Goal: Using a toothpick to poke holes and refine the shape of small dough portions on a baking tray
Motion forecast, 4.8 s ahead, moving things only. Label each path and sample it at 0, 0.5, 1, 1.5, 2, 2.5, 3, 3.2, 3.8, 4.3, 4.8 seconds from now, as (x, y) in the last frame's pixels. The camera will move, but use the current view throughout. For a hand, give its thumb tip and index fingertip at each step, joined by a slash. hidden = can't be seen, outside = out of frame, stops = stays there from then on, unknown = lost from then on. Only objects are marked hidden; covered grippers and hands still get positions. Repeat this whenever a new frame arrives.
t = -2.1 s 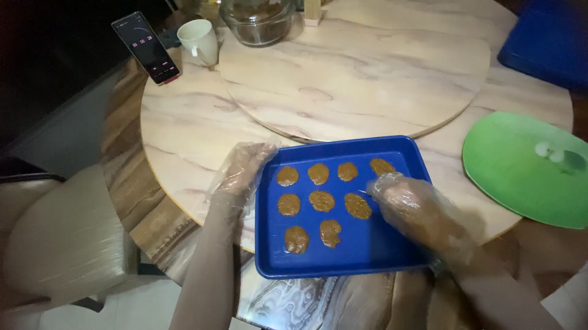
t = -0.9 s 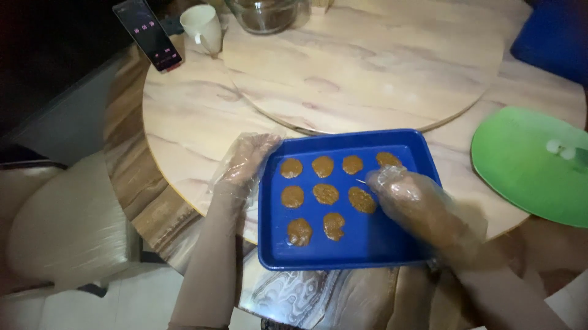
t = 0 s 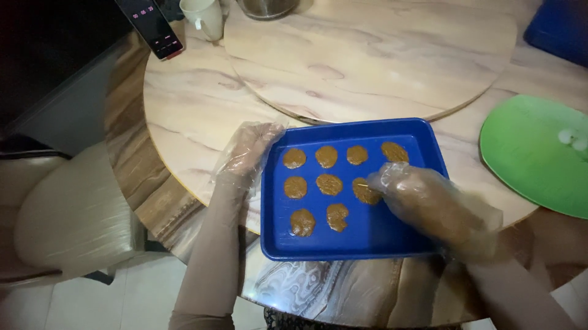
wooden toothpick: (364, 185) (370, 188) (375, 197) (382, 203) (382, 202) (376, 185) (366, 181) (368, 176) (369, 181) (367, 183) (364, 181)
left hand: (286, 132)/(287, 149) (286, 132)/(290, 150) (286, 130)/(291, 140) (286, 125)/(288, 131) (288, 129)/(288, 145) (291, 127)/(290, 141) (291, 129)/(288, 149) (290, 128)/(287, 149) (290, 128)/(288, 151) (289, 130)/(288, 148) (286, 133)/(289, 141)
right hand: (372, 183)/(383, 190) (384, 185)/(388, 191) (406, 198)/(410, 204) (401, 196)/(405, 207) (388, 203)/(393, 201) (373, 182)/(383, 187) (369, 177)/(379, 182) (371, 172)/(380, 176) (382, 175)/(391, 183) (386, 180)/(394, 191) (379, 188)/(387, 194)

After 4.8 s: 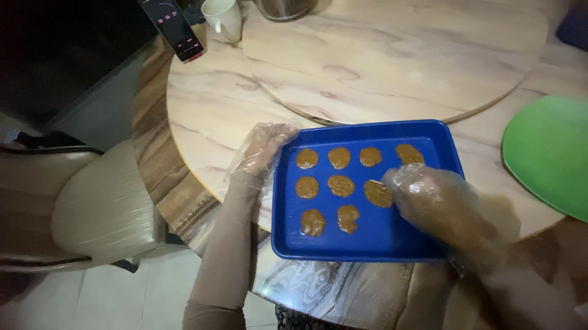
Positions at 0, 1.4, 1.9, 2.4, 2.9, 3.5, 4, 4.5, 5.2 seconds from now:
wooden toothpick: (377, 182) hidden (379, 189) (385, 184) (384, 192) (362, 220) (363, 209) (361, 215) (356, 206)
right hand: (392, 190)/(401, 197) (391, 185)/(392, 182) (387, 185)/(387, 178) (390, 185)/(395, 189) (391, 180)/(395, 186) (364, 209)/(371, 212) (374, 206)/(376, 206) (371, 200)/(375, 202) (372, 200)/(372, 217)

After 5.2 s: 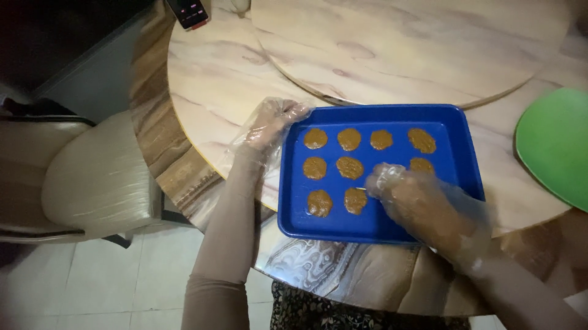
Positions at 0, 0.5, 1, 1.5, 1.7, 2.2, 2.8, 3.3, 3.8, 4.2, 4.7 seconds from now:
wooden toothpick: (362, 189) (357, 185) (357, 190) (356, 196) (358, 197) (356, 210) (356, 212) (352, 206) (352, 198) (354, 192) (354, 191)
right hand: (379, 183)/(377, 200) (392, 185)/(390, 185) (372, 187)/(380, 202) (380, 184)/(381, 196) (377, 189)/(382, 202) (372, 207)/(385, 217) (368, 209)/(380, 213) (357, 200)/(370, 199) (356, 201)/(372, 198) (351, 194)/(372, 191) (359, 181)/(389, 184)

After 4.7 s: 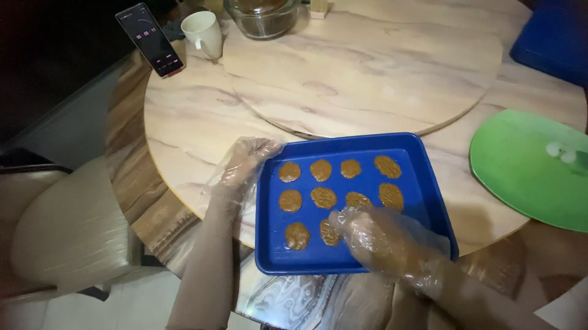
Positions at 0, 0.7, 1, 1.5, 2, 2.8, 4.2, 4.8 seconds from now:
wooden toothpick: (328, 221) (335, 224) (337, 227) (337, 231) (338, 237) (338, 229) (340, 225) (342, 218)
left hand: (284, 141)/(269, 161) (284, 142)/(274, 161) (282, 147)/(282, 157) (283, 143)/(273, 162) (286, 143)/(273, 161) (287, 141)/(279, 160) stops
right hand: (330, 211)/(361, 211) (349, 225)/(339, 229) (344, 222)/(341, 228) (354, 229)/(348, 241) (342, 220)/(354, 254) (339, 217)/(353, 226) (362, 245)/(357, 243) (362, 250)/(358, 248)

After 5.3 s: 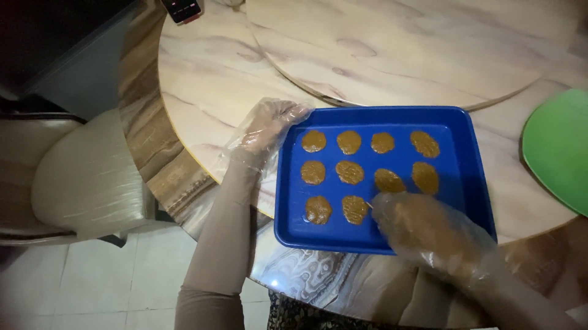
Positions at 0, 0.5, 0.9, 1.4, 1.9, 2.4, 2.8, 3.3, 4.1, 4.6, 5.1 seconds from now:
wooden toothpick: (369, 205) (368, 212) (369, 205) (363, 201) (360, 196) (366, 199) (356, 198) (349, 213) (361, 220) (371, 203) (367, 198)
right hand: (380, 229)/(377, 226) (381, 232)/(379, 228) (375, 224)/(379, 231) (369, 204)/(381, 219) (370, 199)/(377, 215) (369, 203)/(373, 213) (366, 205)/(370, 219) (359, 214)/(360, 234) (372, 227)/(380, 235) (379, 205)/(384, 217) (377, 205)/(382, 218)

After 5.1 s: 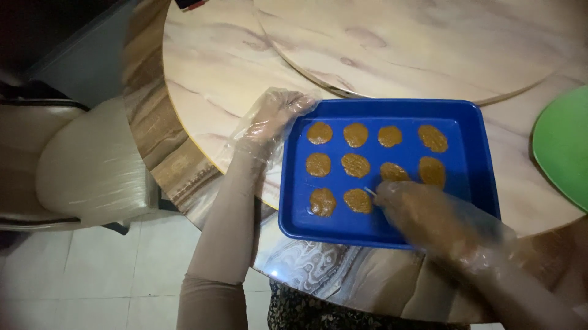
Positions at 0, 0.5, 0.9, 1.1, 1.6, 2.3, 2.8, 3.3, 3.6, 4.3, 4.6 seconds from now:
wooden toothpick: (370, 192) (365, 187) (360, 188) (358, 188) (364, 214) (381, 196) (380, 207) (380, 205) (380, 178) (380, 177) (361, 188)
left hand: (315, 102)/(309, 118) (314, 104)/(311, 117) (312, 103)/(305, 117) (313, 102)/(306, 117) (318, 99)/(293, 118) (315, 102)/(307, 118) (317, 100)/(287, 116) (319, 98)/(294, 116) (315, 102)/(306, 117) (319, 103)/(311, 118) (320, 107)/(316, 119)
right hand: (380, 198)/(385, 211) (373, 196)/(384, 210) (374, 201)/(385, 220) (375, 205)/(386, 225) (375, 205)/(374, 223) (389, 202)/(395, 217) (402, 211)/(402, 220) (398, 200)/(408, 225) (393, 184)/(387, 177) (409, 173)/(405, 168) (391, 182)/(389, 178)

